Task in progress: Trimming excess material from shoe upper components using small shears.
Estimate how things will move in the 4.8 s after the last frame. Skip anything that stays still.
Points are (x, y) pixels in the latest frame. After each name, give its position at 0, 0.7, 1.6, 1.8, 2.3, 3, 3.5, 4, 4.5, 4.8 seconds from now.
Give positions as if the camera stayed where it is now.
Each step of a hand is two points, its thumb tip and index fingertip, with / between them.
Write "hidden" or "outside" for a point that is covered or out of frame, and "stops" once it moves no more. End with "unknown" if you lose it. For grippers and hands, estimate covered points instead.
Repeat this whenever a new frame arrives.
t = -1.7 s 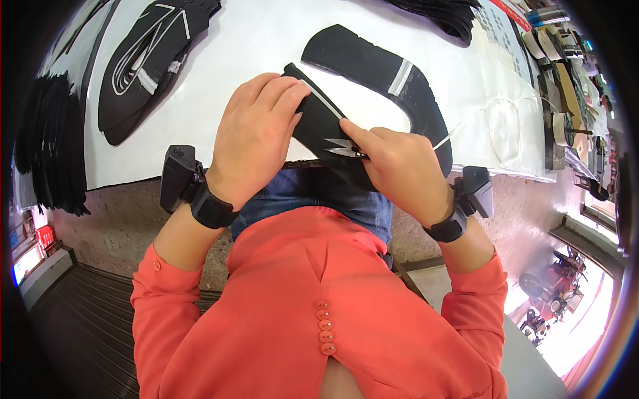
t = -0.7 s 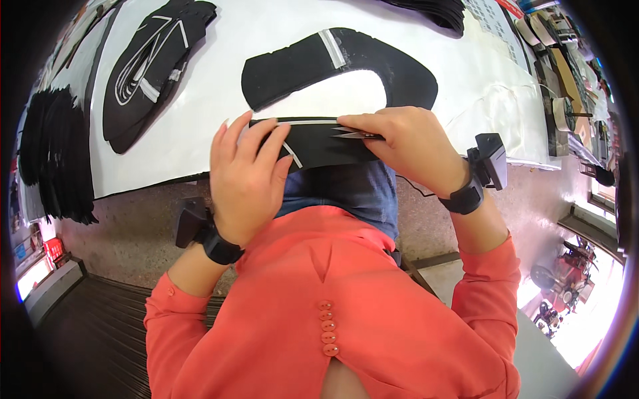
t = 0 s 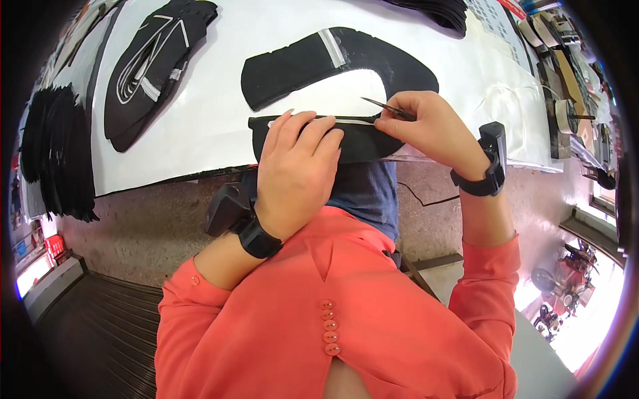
small metal shears: (389, 109) (385, 104) (392, 100) (392, 101) (393, 92) (384, 105) (391, 97) (378, 108) (383, 104) (380, 114)
black U-shaped shoe upper: (413, 80) (411, 80) (413, 76) (412, 76) (411, 68) (399, 78) (395, 77) (393, 148) (394, 151) (387, 161)
thin white tape strip: (367, 122) (364, 120) (375, 118) (376, 118) (383, 115) (375, 127) (382, 120) (368, 129) stops
left hand: (332, 151)/(339, 130) (334, 155)/(346, 136) (352, 155)/(368, 141) (361, 152)/(369, 141) (372, 148)/(381, 137) (360, 156)/(372, 143) (366, 154)/(378, 142) (352, 160)/(361, 149) (349, 161)/(361, 149) (340, 164)/(351, 155)
right hand: (383, 123)/(387, 123) (382, 119)/(390, 118) (389, 116)/(396, 117) (390, 117)/(396, 116) (395, 110)/(402, 109) (388, 123)/(393, 120) (393, 116)/(398, 111) (382, 124)/(387, 120) (381, 121)/(388, 120) (381, 130)/(387, 127)

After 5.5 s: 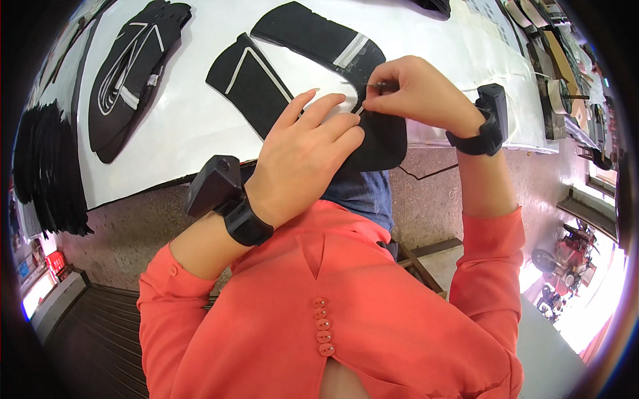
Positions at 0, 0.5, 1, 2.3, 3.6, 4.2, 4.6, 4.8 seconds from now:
small metal shears: (377, 86) (369, 76) (350, 101) (356, 94) (349, 88) (354, 77) (350, 86) (361, 86)
black U-shaped shoe upper: (381, 142) (381, 140) (327, 153) (340, 153) (355, 138) (361, 131) (353, 147) (355, 148)
thin white tape strip: (360, 110) (362, 103) (334, 120) (341, 118) (344, 115) (348, 106) (342, 113) (349, 110)
left hand: (338, 144)/(350, 133) (342, 147)/(354, 134) (291, 154)/(302, 135) (310, 150)/(328, 139) (325, 152)/(339, 138) (332, 150)/(344, 136) (329, 149)/(338, 139) (327, 151)/(336, 141)
right hand: (371, 106)/(376, 101) (372, 93)/(374, 88) (349, 117)/(356, 117) (356, 112)/(359, 108) (355, 107)/(361, 104) (357, 100)/(365, 97) (352, 108)/(362, 106) (361, 107)/(370, 105)

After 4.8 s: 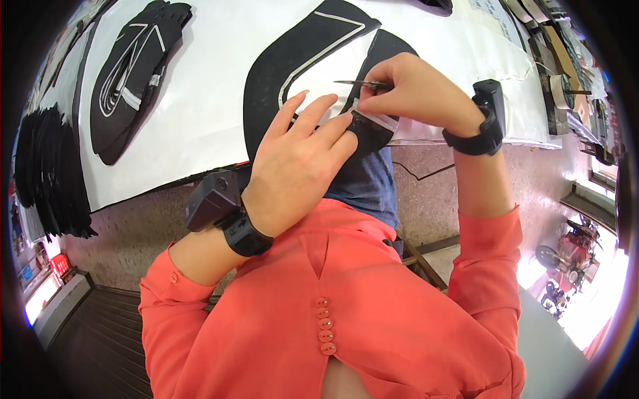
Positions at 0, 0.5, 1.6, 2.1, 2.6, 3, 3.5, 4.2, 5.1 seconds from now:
small metal shears: (365, 84) (363, 69) (368, 74) (384, 62) (386, 74) (381, 68) (398, 62) (397, 70) (417, 130)
black U-shaped shoe upper: (361, 146) (361, 151) (251, 142) (247, 140) (238, 146) (238, 145) (241, 124) (252, 100) (250, 94)
thin white tape strip: (354, 108) (354, 102) (354, 102) (363, 95) (365, 101) (361, 98) (374, 87) (381, 74) (417, 112)
left hand: (333, 148)/(342, 139) (335, 148)/(346, 133) (333, 144)/(345, 133) (335, 146)/(348, 132) (323, 159)/(346, 135) (330, 152)/(352, 129) (341, 134)/(359, 120) (355, 108)/(368, 99) (360, 110)/(375, 85)
right hand: (366, 105)/(375, 102) (361, 90)/(367, 86) (368, 93)/(377, 90) (373, 80)/(383, 79) (376, 92)/(384, 90) (373, 85)/(383, 84) (383, 78)/(389, 78) (389, 78)/(393, 72) (406, 133)/(425, 125)

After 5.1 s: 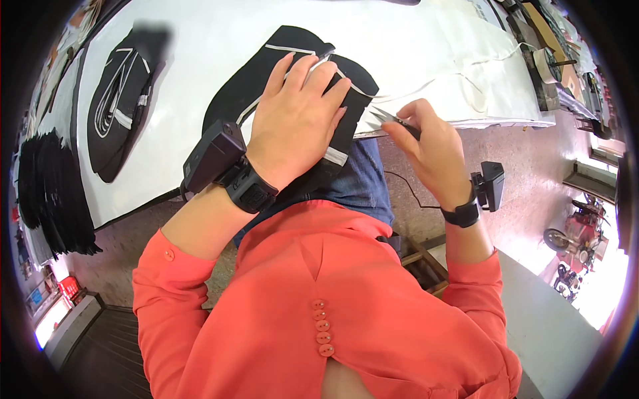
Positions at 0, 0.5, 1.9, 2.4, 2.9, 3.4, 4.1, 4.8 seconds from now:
small metal shears: (395, 121) (386, 99) (337, 75) (335, 82) (354, 63) (252, 56) (222, 79) (222, 81)
black U-shaped shoe upper: (230, 105) (231, 103) (99, 107) (94, 154) stops
thin white tape strip: (379, 98) (469, 74) stops
left hand: (336, 107)/(348, 81) (340, 109)/(351, 83) (81, 123)/(81, 116) (86, 159)/(83, 148) (219, 73)/(223, 66) (299, 112)/(305, 115) (309, 137)/(317, 133) (319, 128)/(332, 120)
right hand: (384, 125)/(405, 115) (383, 101)/(402, 107) (317, 81)/(322, 85) (317, 89)/(323, 92) (329, 72)/(327, 83) (219, 134)/(213, 40) (232, 152)/(193, 88) (232, 147)/(197, 90)

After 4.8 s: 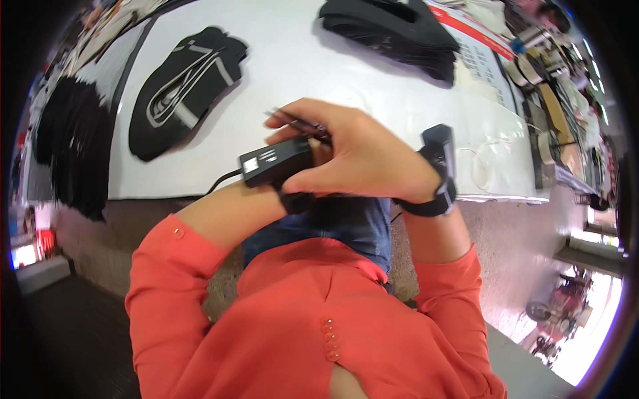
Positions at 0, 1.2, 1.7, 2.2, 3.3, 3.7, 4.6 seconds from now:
small metal shears: (304, 126) (372, 168) (371, 163) (397, 161) (415, 149) (389, 163) (373, 179)
black U-shaped shoe upper: (431, 30) (454, 39) outside (377, 24) (371, 161) (356, 160) (356, 160)
thin white tape strip: (474, 152) (474, 152) (474, 152) (474, 152) (488, 176) (387, 180) (343, 178)
left hand: (351, 182)/(363, 177) (404, 43)/(397, 39) outside (306, 59)/(328, 50) (342, 181)/(350, 151) (350, 181)/(359, 167) (273, 163)/(274, 163)
right hand: (298, 179)/(279, 123) (359, 162)/(362, 163) (359, 159)/(362, 159) (377, 153)/(375, 158) (399, 158)/(404, 143) (366, 183)/(371, 166) (358, 195)/(352, 188)

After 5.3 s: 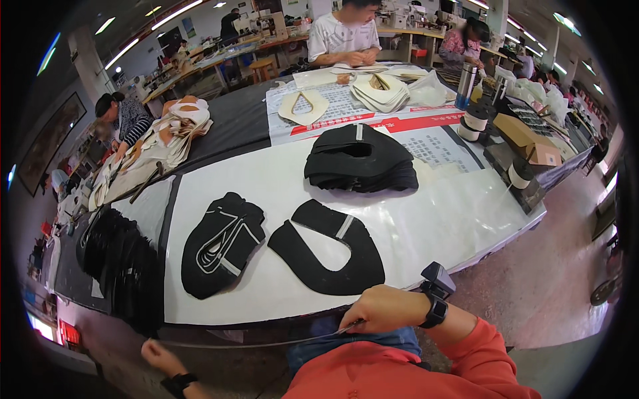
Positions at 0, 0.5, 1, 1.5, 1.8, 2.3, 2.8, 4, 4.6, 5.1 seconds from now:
small metal shears: (351, 325) (344, 305) (521, 151) (396, 187) (337, 256) (345, 247) (364, 182) (309, 246) (315, 229) (313, 233)
black U-shaped shoe upper: (354, 279) (354, 279) (354, 279) (354, 279) (354, 279) (354, 279) (355, 277) (377, 289) stops
thin white tape strip: (255, 345) (224, 347) (235, 285) (354, 257) (317, 265) (320, 261) (376, 235) (303, 269) (304, 258) (304, 249)
left hand: (151, 343)/(150, 342) (109, 342)/(107, 339) (202, 288)/(197, 286) (346, 280)/(344, 276) (315, 274)/(312, 273) (316, 274)/(314, 272) (307, 280)/(298, 257) (314, 297)/(302, 275) (312, 295)/(309, 275) (310, 276)/(312, 265)
right hand: (352, 331)/(343, 328) (340, 315)/(333, 310) (506, 151)/(503, 154) (392, 202)/(378, 189) (333, 276)/(321, 267) (342, 263)/(345, 267) (356, 193)/(360, 190) (316, 259)/(324, 258) (318, 245)/(325, 241) (317, 245)/(321, 242)

